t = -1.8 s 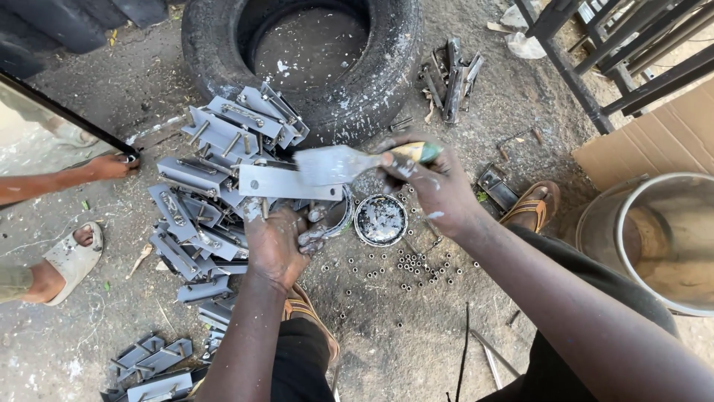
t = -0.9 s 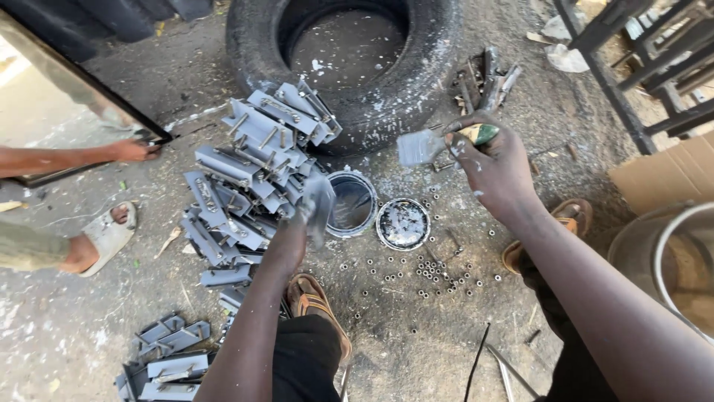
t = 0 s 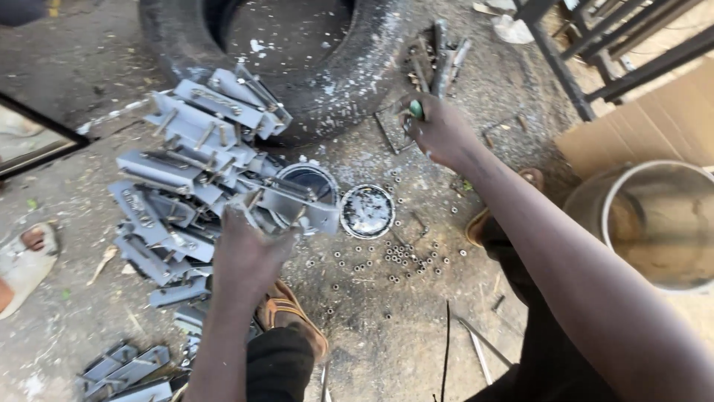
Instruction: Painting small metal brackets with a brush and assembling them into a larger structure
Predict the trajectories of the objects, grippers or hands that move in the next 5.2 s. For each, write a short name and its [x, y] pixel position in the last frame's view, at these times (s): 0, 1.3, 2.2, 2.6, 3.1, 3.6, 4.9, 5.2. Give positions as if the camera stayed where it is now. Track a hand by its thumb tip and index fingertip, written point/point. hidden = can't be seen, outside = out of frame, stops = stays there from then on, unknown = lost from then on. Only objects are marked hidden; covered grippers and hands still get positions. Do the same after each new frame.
paintbrush with green-tipped handle: [415, 112] [394, 148] [481, 186] [507, 177] [456, 182] [446, 185] [451, 187] [460, 191]
grey painted angle bracket: [296, 209] [364, 214] [358, 163] [361, 178] [352, 176] [347, 172] [363, 176] [355, 190]
metal strip with two bolts: [386, 132] [386, 126] [457, 102] [473, 96] [410, 153] [394, 159] [433, 146] [390, 131]
left hand: [312, 234]/[262, 213] [332, 209]/[361, 230] [309, 168]/[361, 200] [309, 163]/[352, 198] [317, 174]/[347, 205] [298, 168]/[339, 199] [327, 164]/[368, 202] [338, 198]/[347, 190]
right hand: [404, 120]/[399, 112] [392, 153]/[393, 152] [451, 133]/[440, 126] [472, 156]/[457, 153] [425, 176]/[408, 185] [412, 184]/[395, 190] [448, 158]/[434, 152] [459, 189]/[461, 180]

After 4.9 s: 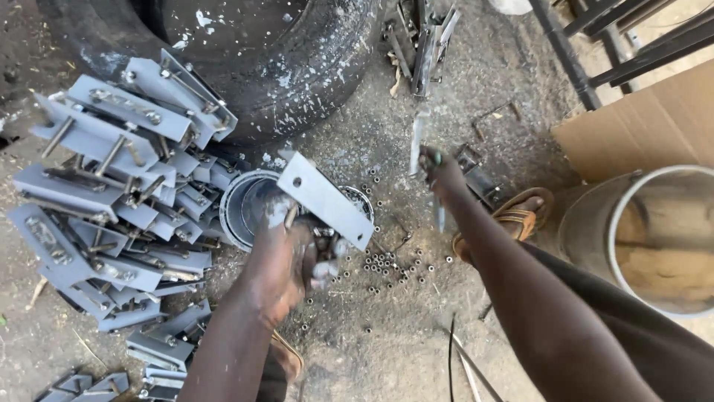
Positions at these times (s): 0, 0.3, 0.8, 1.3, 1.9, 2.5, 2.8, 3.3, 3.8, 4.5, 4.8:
paintbrush with green-tipped handle: [437, 190] [448, 189] [434, 193] [436, 152] [427, 233] [420, 239] [416, 236] [412, 214] [422, 225] [419, 210] [479, 199]
grey painted angle bracket: [326, 201] [318, 214] [320, 211] [327, 184] [304, 179] [303, 184] [291, 188] [333, 196] [335, 202] [347, 206] [325, 186]
metal strip with two bolts: [417, 143] [368, 125] stops
metal strip with two rusty bolts: [454, 161] [454, 161] [434, 151] [385, 47] [341, 169] [316, 208] [311, 206] [343, 252] [338, 268] [339, 297] hidden
left hand: [275, 193]/[334, 228] [295, 229]/[309, 213] [282, 198]/[329, 215] [297, 204]/[330, 208] [247, 166]/[324, 209] [260, 163]/[328, 213] [251, 160]/[318, 210] [297, 173]/[351, 224] [298, 164]/[363, 222] [306, 180]/[359, 235] [273, 173]/[350, 210]
right hand: [434, 157]/[418, 149] [447, 187]/[449, 176] [422, 170]/[424, 171] [420, 100]/[406, 84] [378, 195]/[369, 189] [360, 214]/[347, 210] [358, 214]/[348, 202] [356, 209]/[349, 141] [372, 199]/[352, 150] [371, 195]/[350, 150] [437, 112]/[399, 78]

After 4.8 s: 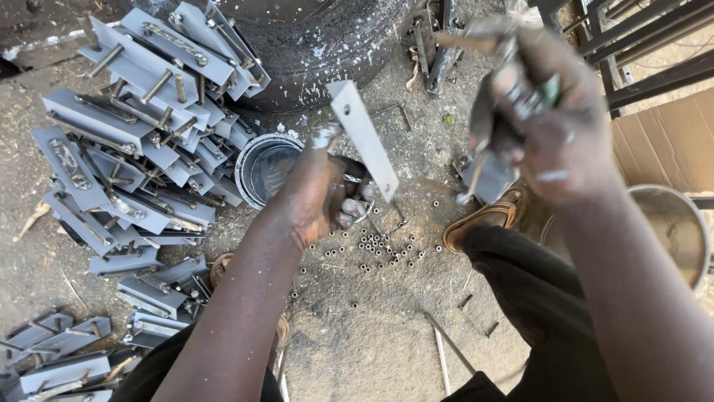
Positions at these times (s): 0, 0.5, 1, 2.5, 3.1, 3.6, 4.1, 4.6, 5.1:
paintbrush with green-tipped handle: [515, 145] [417, 186] [473, 179] hidden [471, 189] [464, 191] [457, 196] [460, 195] [463, 199]
grey painted angle bracket: [364, 140] [332, 116] [353, 114] [403, 156] [352, 135] [372, 134] [373, 135] [378, 139] [382, 140]
metal strip with two rusty bolts: [485, 123] [428, 207] [403, 192] hidden hidden hidden hidden hidden hidden
welded metal strip with two dark bolts: [474, 322] [474, 322] [474, 322] [580, 259] [438, 141] [432, 153] [418, 160] [424, 158] [404, 159]
left hand: [327, 116]/[378, 169] [311, 123]/[339, 159] [329, 106]/[324, 110] [359, 147]/[391, 184] [302, 114]/[369, 165] [322, 110]/[369, 167] [332, 105]/[376, 173] [351, 114]/[384, 173] [353, 107]/[384, 152]
right hand: [496, 67]/[468, 37] [419, 185]/[413, 169] [453, 136]/[440, 134] [587, 271]/[581, 272] [434, 121]/[446, 163] [440, 120]/[428, 139] [418, 128]/[411, 159] [430, 127]/[419, 154] [422, 149]/[419, 136]

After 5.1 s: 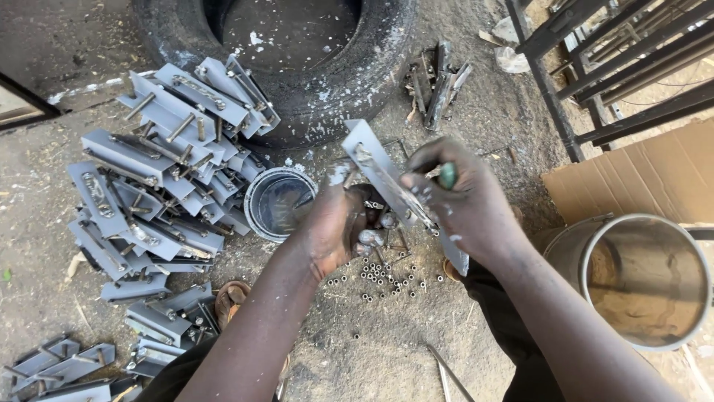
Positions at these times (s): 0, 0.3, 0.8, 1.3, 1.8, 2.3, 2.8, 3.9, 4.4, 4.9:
paintbrush with green-tipped handle: [452, 223] [464, 199] [446, 199] [448, 184] [429, 198] [446, 205] [404, 265] hidden [489, 221] [433, 248]
grey painted angle bracket: [379, 171] [368, 165] [356, 157] [368, 163] [383, 172] [389, 192] [362, 265] hidden hidden hidden
welded metal strip with two dark bolts: [399, 188] [383, 181] [378, 161] [375, 169] [387, 181] [387, 188] hidden hidden hidden hidden
unpainted angle bracket with bolts: [468, 209] [468, 209] [468, 209] [468, 209] [468, 209] [468, 209] [468, 209] [468, 209] [465, 209] [404, 210]
left hand: [351, 143]/[382, 182] [326, 146]/[375, 200] [311, 147]/[377, 191] [328, 150]/[389, 196] [346, 168]/[389, 183] [360, 162]/[407, 197] [324, 210]/[304, 214] [318, 168]/[306, 188] [379, 225]/[361, 220] [362, 191]/[355, 191]
right hand: [414, 178]/[410, 167] [406, 197]/[400, 183] [403, 202]/[405, 202] [401, 182]/[422, 189] [394, 221]/[398, 157] [388, 219]/[381, 179] [314, 249]/[325, 230] [319, 254]/[321, 251] [473, 221]/[477, 210] [417, 210]/[409, 207]

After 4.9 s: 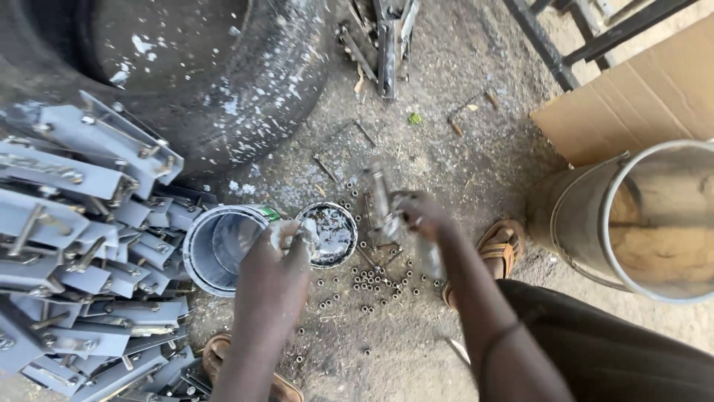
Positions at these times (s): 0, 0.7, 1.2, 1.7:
unpainted angle bracket with bolts: [383, 207] [35, 386] hidden hidden
left hand: [308, 236]/[304, 229] [216, 249]/[243, 236] [237, 243]/[272, 263] [277, 229]/[313, 267]
right hand: [398, 205]/[388, 201] [334, 235]/[333, 231] [300, 185]/[282, 171] [388, 264]/[319, 217]

